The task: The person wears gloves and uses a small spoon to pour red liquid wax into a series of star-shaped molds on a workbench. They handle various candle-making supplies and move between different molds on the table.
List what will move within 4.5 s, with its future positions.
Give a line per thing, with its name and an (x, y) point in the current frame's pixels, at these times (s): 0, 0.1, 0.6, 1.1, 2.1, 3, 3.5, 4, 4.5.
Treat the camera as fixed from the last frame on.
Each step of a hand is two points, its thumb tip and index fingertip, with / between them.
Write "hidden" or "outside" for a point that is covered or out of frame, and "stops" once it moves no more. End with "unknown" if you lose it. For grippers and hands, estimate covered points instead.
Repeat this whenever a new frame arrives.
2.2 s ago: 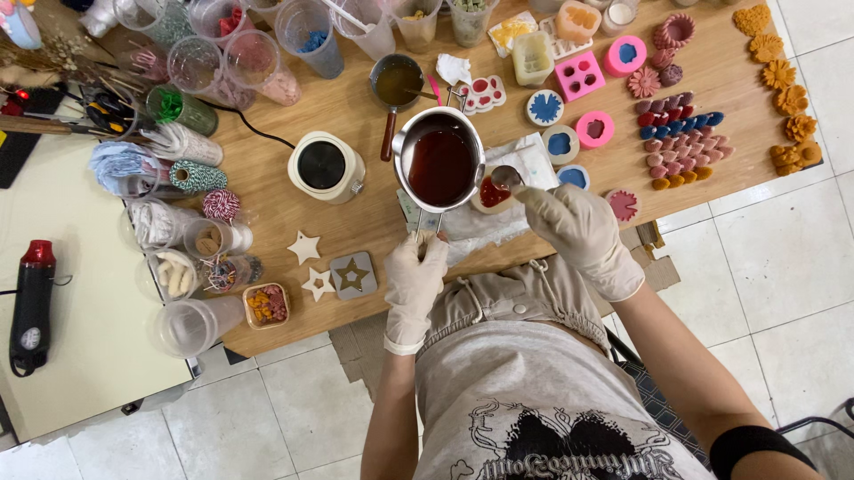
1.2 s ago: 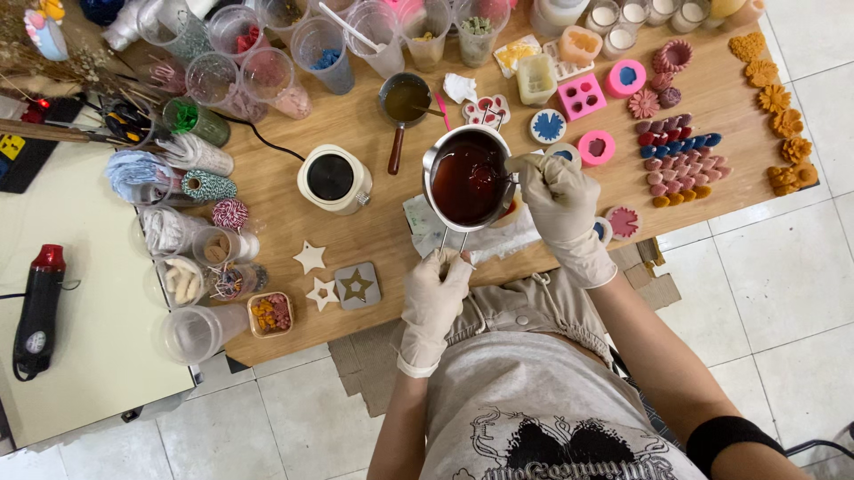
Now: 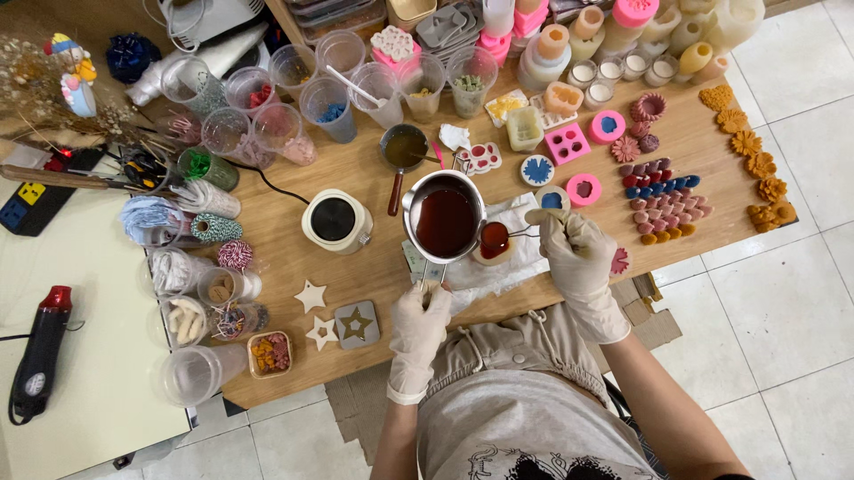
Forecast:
small metal spoon: (496, 236) (499, 240) (501, 240) (500, 239) (471, 224) (484, 228) (494, 237) (498, 237) (494, 218)
left hand: (445, 288)/(449, 295) (443, 288)/(448, 295) (442, 288)/(445, 292) (444, 286)/(447, 298) (463, 289)/(464, 300) (441, 287)/(446, 296) stops
right hand: (550, 218)/(537, 214) (554, 225)/(539, 221) (535, 249)/(524, 236) (538, 244)/(525, 233) (518, 199)/(505, 200) (543, 205)/(528, 207) (534, 237)/(521, 229) (528, 270)/(506, 252) (559, 198)/(540, 201)

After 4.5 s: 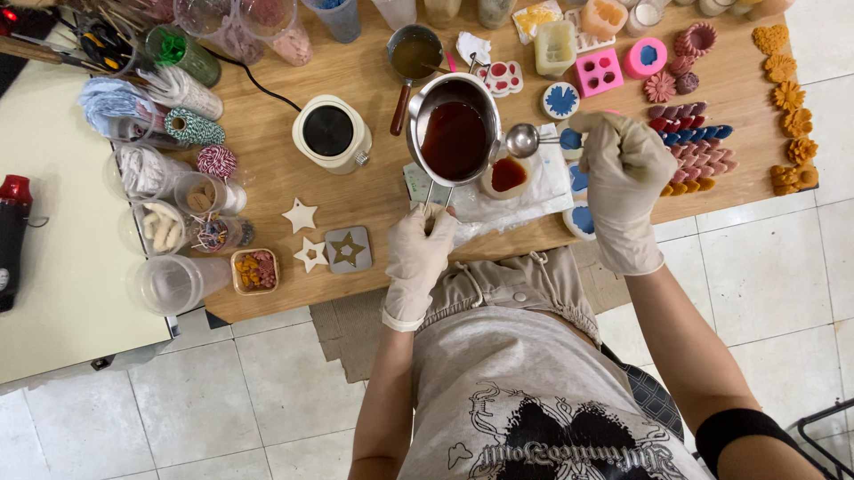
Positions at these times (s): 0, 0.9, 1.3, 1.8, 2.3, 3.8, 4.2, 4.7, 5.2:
steel melting pot with wire handle: (454, 128) (471, 132) (463, 130) (448, 129) (443, 130) (331, 129) (322, 128) stops
small metal spoon: (524, 140) (488, 146) (503, 149) (519, 166) (520, 161) hidden (346, 132) stops
round cream silicone mold: (506, 176) (506, 176) (506, 176) (506, 176) (506, 176) (506, 176) (506, 176) (506, 176) (478, 179)
left hand: (450, 213)/(452, 223) (465, 216)/(466, 224) (459, 215)/(460, 224) (446, 212)/(449, 222) (445, 214)/(448, 222) (352, 200)/(358, 199) (348, 198)/(353, 197) (304, 239)/(297, 246) (369, 221)/(343, 203)
right hand: (605, 122)/(583, 124) (547, 118)/(532, 116) (578, 126)/(558, 126) (572, 160)/(560, 154) (548, 200)/(532, 181) (644, 120)/(649, 93) (634, 159)/(640, 127) (570, 185)/(574, 127) (471, 196)/(476, 184)

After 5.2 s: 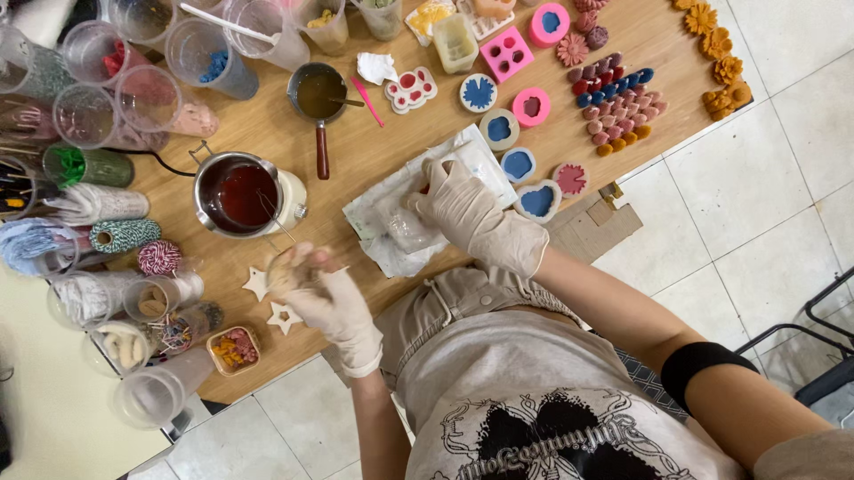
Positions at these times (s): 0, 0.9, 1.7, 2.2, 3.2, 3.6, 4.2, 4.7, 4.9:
round cream silicone mold: (427, 195) (487, 170) (555, 152) (546, 147) (549, 150) (550, 152) (557, 153) stops
translucent rectangular silicone mold: (455, 44) (455, 44) (455, 44) (455, 44) (455, 44) (455, 44) (455, 44) outside outside
left hand: (320, 263)/(289, 253) (351, 243)/(324, 234) (360, 241)/(333, 231) (366, 243)/(341, 232) (494, 299)/(455, 255) (596, 391)/(579, 315) outside/(587, 358) (389, 286)/(378, 248) (407, 272)/(389, 230)
right hand: (422, 213)/(426, 199) (495, 185)/(470, 175) (561, 166)/(542, 145) (559, 162)/(534, 142) (558, 169)/(540, 144) (554, 171)/(539, 146) (519, 105)/(508, 67) (484, 24)/(486, 14) outside

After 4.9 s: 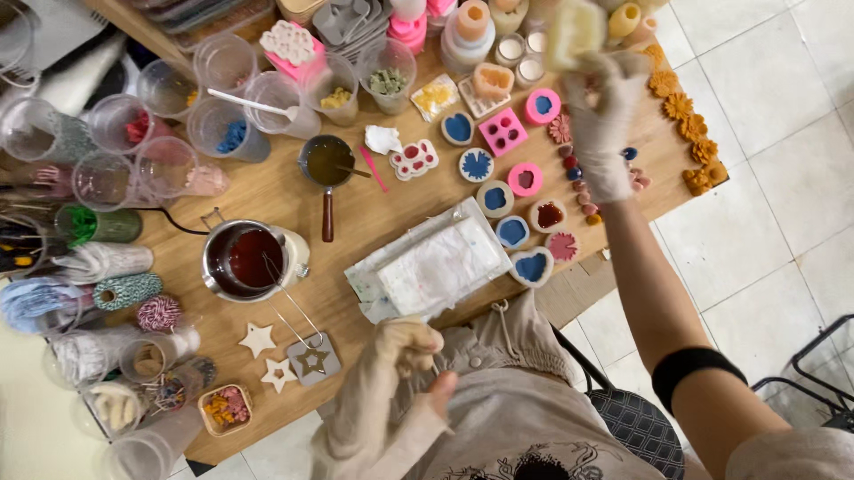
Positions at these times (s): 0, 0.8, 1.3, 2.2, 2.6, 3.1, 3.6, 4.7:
translucent rectangular silicone mold: (574, 36) (656, 231) (653, 208) (643, 320) (649, 306) (647, 269) (487, 199) (525, 158)
left hand: (448, 382)/(429, 341) (584, 472)/(573, 390) (465, 316)/(429, 243) (472, 306)/(442, 241) (476, 302)/(442, 240) (480, 303)/(448, 239) stops
right hand: (570, 74)/(584, 57) (684, 179)/(650, 167) (628, 167)/(599, 166) (628, 283)/(595, 269) (625, 270)/(596, 253) (608, 223)/(568, 202) (454, 166)/(425, 182) (507, 150)/(500, 144)

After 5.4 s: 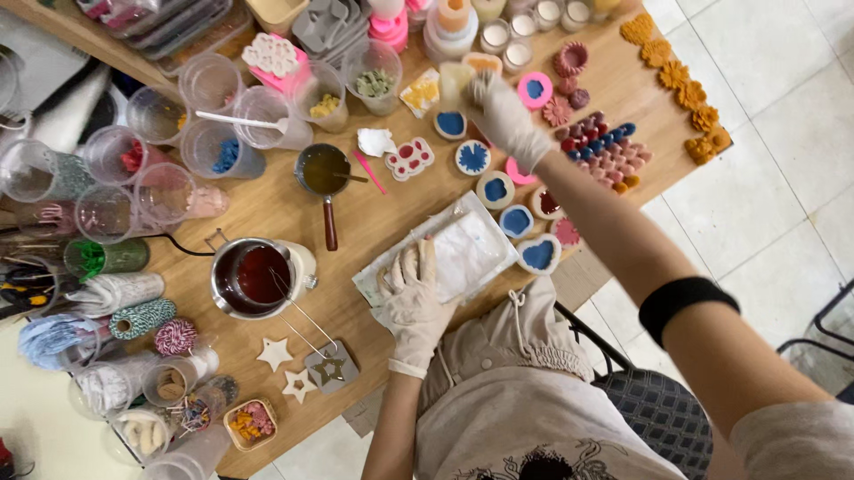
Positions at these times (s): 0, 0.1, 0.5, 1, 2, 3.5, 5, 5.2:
steel melting pot with wire handle: (252, 277) (252, 277) (252, 277) (252, 277) (276, 267) (411, 274) (397, 268) (397, 267)
small metal spoon: (275, 277) (275, 277) (275, 277) (275, 277) (275, 277) (424, 228) (423, 239) (424, 237)
translucent rectangular silicone mold: (458, 87) (455, 100) (447, 110) (450, 118) (421, 351) stops
left hand: (462, 293)/(424, 237) (462, 294)/(425, 235) (460, 293)/(423, 236) (455, 303)/(406, 247) (328, 310)/(335, 314) (437, 352)/(440, 360) (426, 343)/(427, 341) (425, 341)/(428, 343)
right hand: (462, 111)/(471, 105) (462, 126)/(466, 120) (446, 145)/(457, 105) (451, 141)/(463, 83) (437, 280)/(428, 233) (447, 259)/(429, 254) (452, 240)/(439, 240) (455, 239)/(442, 239)

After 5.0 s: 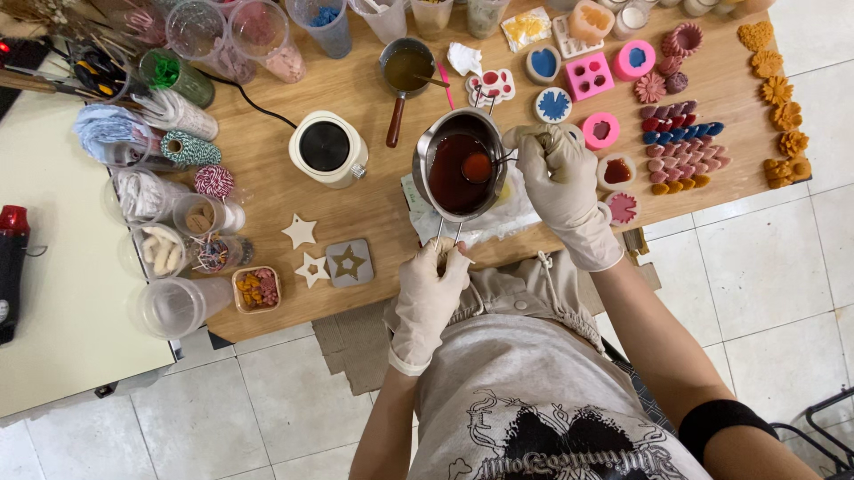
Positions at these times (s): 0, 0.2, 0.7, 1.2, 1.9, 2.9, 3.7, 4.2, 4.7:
steel melting pot with wire handle: (460, 164) (461, 162) (440, 157) (432, 153) (434, 154) (459, 158) (444, 155) stops
small metal spoon: (478, 167) (479, 165) (489, 169) (499, 173) (500, 170) (474, 156) (493, 169) (501, 180) (500, 172)
left hand: (466, 248)/(464, 250) (466, 245)/(466, 252) (450, 241)/(452, 244) (444, 234)/(446, 244) (445, 236)/(449, 243) (464, 241)/(464, 248) (452, 236)/(453, 242) (443, 234)/(445, 245) (445, 236)/(447, 242)
right hand: (529, 140)/(515, 137) (531, 140)/(518, 137) (541, 142)/(531, 144) (541, 164)/(535, 156) (528, 189)/(517, 179) (518, 131)/(506, 134) (547, 144)/(538, 146) (534, 180)/(525, 176) (514, 192)/(520, 190)

